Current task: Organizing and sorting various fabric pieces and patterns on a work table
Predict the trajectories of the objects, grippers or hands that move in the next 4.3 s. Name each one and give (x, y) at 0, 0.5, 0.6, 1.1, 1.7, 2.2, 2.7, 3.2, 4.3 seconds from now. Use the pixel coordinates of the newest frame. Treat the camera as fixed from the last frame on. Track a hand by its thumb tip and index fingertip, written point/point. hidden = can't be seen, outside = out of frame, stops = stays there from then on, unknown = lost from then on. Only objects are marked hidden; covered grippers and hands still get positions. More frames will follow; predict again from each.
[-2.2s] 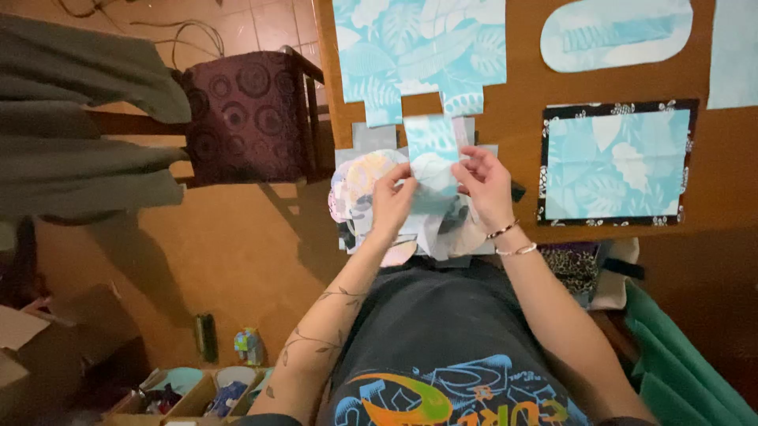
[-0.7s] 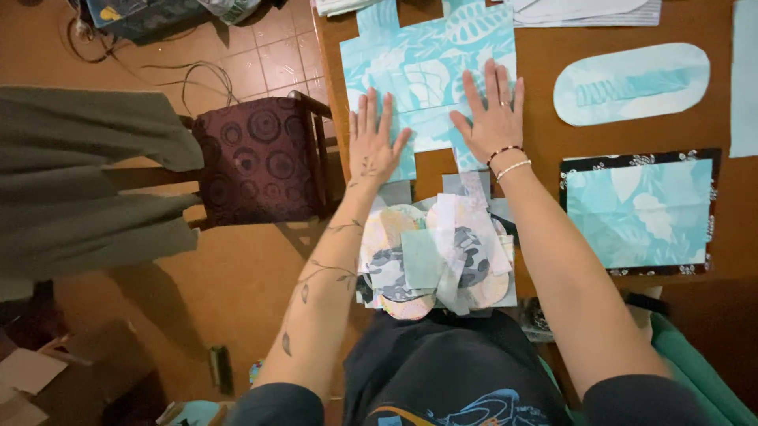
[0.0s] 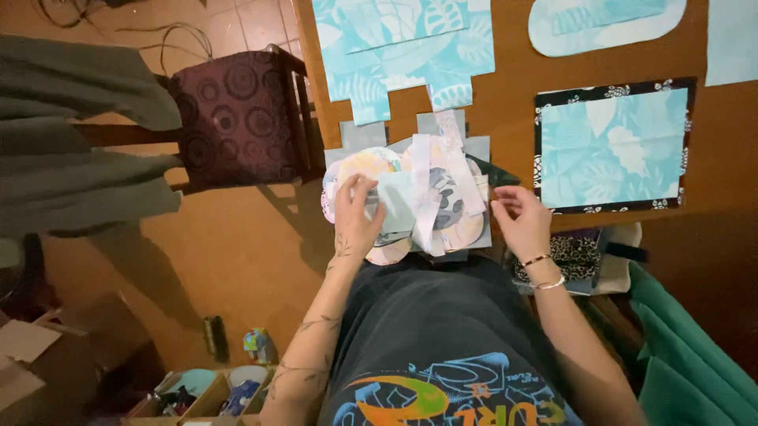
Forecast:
stack of gray tabbed fabric panels: (381, 144) (381, 144) (381, 144) (381, 144) (381, 144) (381, 144) (381, 144) (446, 150) (494, 163)
left hand: (382, 207)/(377, 182) (361, 204)/(343, 184) (357, 204)/(336, 185) (360, 198)/(330, 180) (419, 192)/(417, 136) (415, 189)/(426, 184) (415, 193)/(416, 163) (420, 204)/(414, 170) (425, 194)/(428, 172)
right hand: (493, 204)/(497, 190) (464, 197)/(477, 177) (463, 196)/(475, 175) (464, 189)/(484, 160) (440, 195)/(451, 176) (450, 206)/(439, 182) (460, 200)/(456, 173) (477, 191)/(498, 157) (542, 165)/(566, 146)

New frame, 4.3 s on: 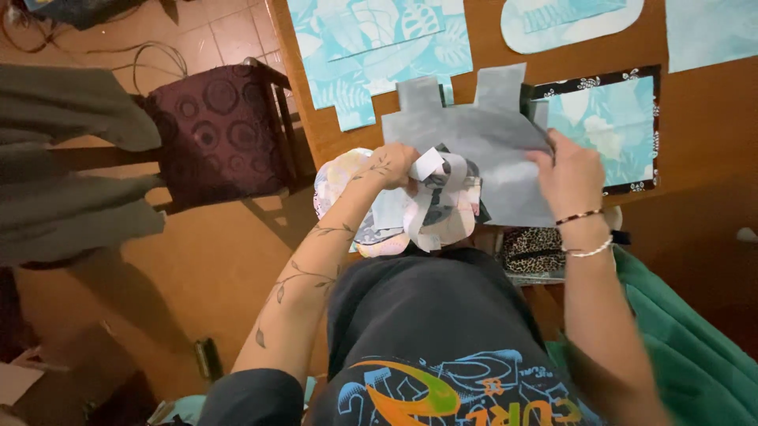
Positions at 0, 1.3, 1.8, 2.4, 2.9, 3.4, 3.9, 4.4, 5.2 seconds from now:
stack of gray tabbed fabric panels: (480, 154) (428, 168) (423, 178) (409, 174) (404, 166) stops
pile of patterned fabric cutouts: (398, 199) (416, 243) stops
left hand: (413, 192)/(415, 170) (372, 154)/(352, 153) (366, 188)/(354, 176) (346, 184)/(332, 166) (396, 193)/(392, 159) (444, 196)/(442, 188) (421, 177)/(405, 163) (435, 214)/(441, 186) (425, 183)/(428, 174)
right hand: (524, 155)/(545, 135) (475, 149)/(488, 146) (479, 163)/(489, 151) (472, 185)/(492, 165) (472, 196)/(491, 181) (488, 191)/(498, 187) (469, 217)/(486, 200) (458, 192)/(484, 191) (452, 214)/(462, 208)

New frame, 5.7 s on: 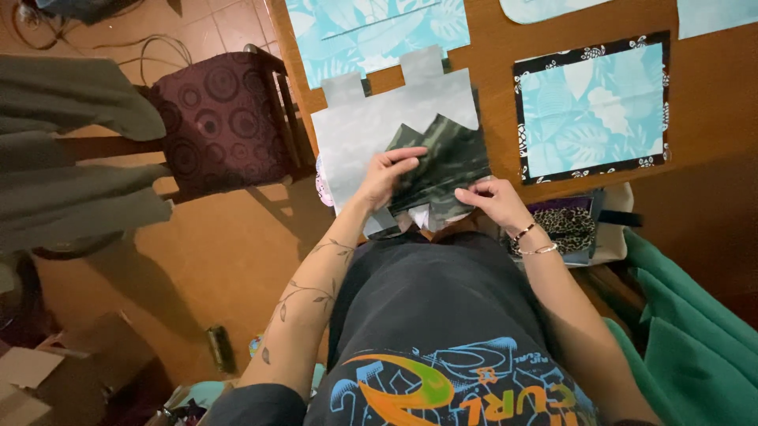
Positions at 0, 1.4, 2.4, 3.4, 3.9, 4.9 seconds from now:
stack of gray tabbed fabric panels: (399, 144) (401, 144) (401, 146) (401, 154) (374, 73) (381, 8)
left hand: (417, 160)/(421, 145) (442, 164)/(432, 183) (425, 163)/(424, 161) (373, 162)/(347, 136) (322, 100)/(320, 90) (301, 10)/(292, 3)
right hand: (455, 197)/(465, 203) (465, 201)/(470, 193) (456, 163)/(455, 170) (429, 174)/(433, 145) (409, 76)/(385, 33) (446, 13)/outside

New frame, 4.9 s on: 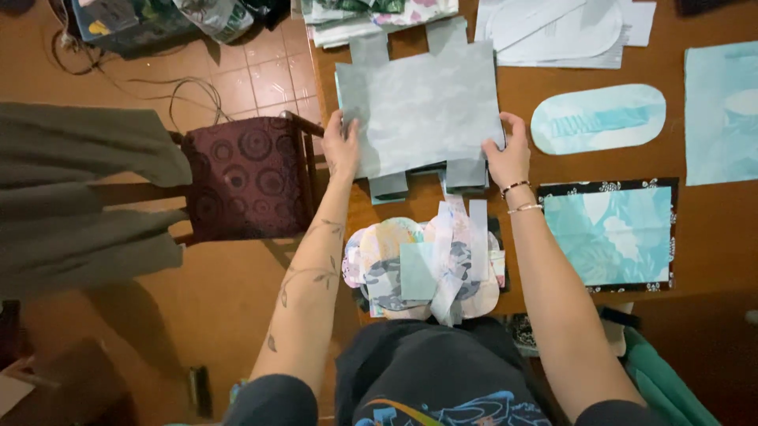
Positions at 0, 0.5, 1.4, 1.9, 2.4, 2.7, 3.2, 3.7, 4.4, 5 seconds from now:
pale gray fabric strip: (478, 239) (478, 239) (478, 239) (476, 224) (488, 234) (533, 231) stops
dark green camouflage fabric strip: (500, 243) (500, 243) (500, 243) (500, 243) (500, 243) (500, 243) (500, 243) (521, 247) (505, 238) (499, 239)
left hand: (355, 119)/(348, 112) (371, 174)/(360, 157) (373, 185)/(370, 176) (417, 260)/(421, 249) (451, 297)/(443, 278) (447, 309)/(444, 287) (420, 289)/(429, 266) (419, 283)/(441, 278) (429, 271)/(441, 272) (429, 189)/(443, 170)
right hand: (486, 141)/(501, 114) (481, 156)/(508, 130) (488, 198)/(495, 180) (471, 261)/(490, 242) (498, 259)/(512, 238) (538, 262)/(551, 244) (504, 292)/(518, 272) (540, 270)/(541, 267) (523, 274)/(535, 277) (505, 197)/(516, 183)

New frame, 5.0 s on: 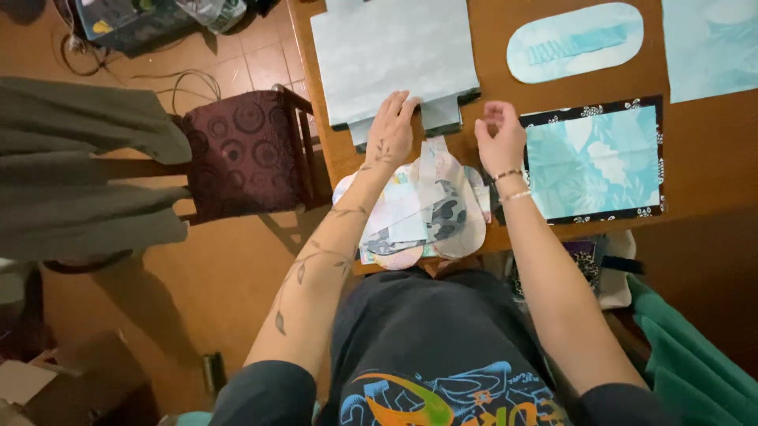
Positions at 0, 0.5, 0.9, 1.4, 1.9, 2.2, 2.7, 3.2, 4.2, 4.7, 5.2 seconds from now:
stack of gray tabbed fabric panels: (394, 54) (392, 56) (385, 59) (391, 58) (382, 58) (366, 58) (361, 54) (393, 61) (395, 57) stops
left hand: (406, 125)/(417, 102) (413, 119)/(415, 99) (396, 108)/(398, 89) (397, 94)/(396, 101) (420, 121)/(411, 75) (373, 82)/(377, 81) (354, 72)/(360, 82) (419, 117)/(438, 87) (406, 139)/(382, 102) (403, 142)/(393, 105) (401, 142)/(393, 106)
right hand: (479, 122)/(488, 106) (468, 89)/(484, 73) (424, 49)/(439, 12) (466, 85)/(476, 79) (435, 57)/(436, 67) (416, 70)/(410, 76) (455, 124)/(452, 119) (481, 75)/(464, 89) (463, 96)/(477, 70) (466, 83)/(477, 62) (470, 85)/(468, 53)

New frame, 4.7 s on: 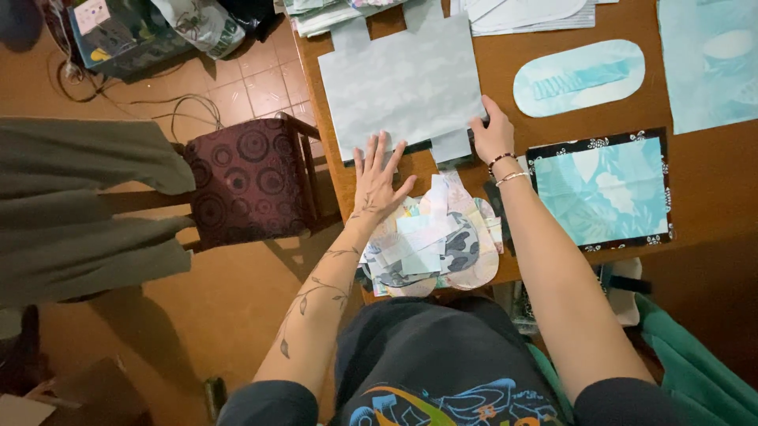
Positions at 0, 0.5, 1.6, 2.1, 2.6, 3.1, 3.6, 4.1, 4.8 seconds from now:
stack of gray tabbed fabric panels: (400, 88) (400, 88) (416, 114) stops
left hand: (416, 177)/(406, 141) (414, 177)/(407, 142) (439, 265)/(434, 236) (444, 264)/(424, 220) (454, 278)/(439, 226) (471, 302)/(442, 233) (427, 244)/(423, 217) (435, 253)/(438, 222) (461, 285)/(444, 228)
right hand: (477, 117)/(486, 96) (481, 119)/(478, 89) (535, 239)/(533, 226) (537, 250)/(534, 241) (502, 260)/(504, 237) (471, 237)/(473, 223) (490, 228)/(483, 225) (476, 254)/(474, 247) (487, 227)/(480, 217)

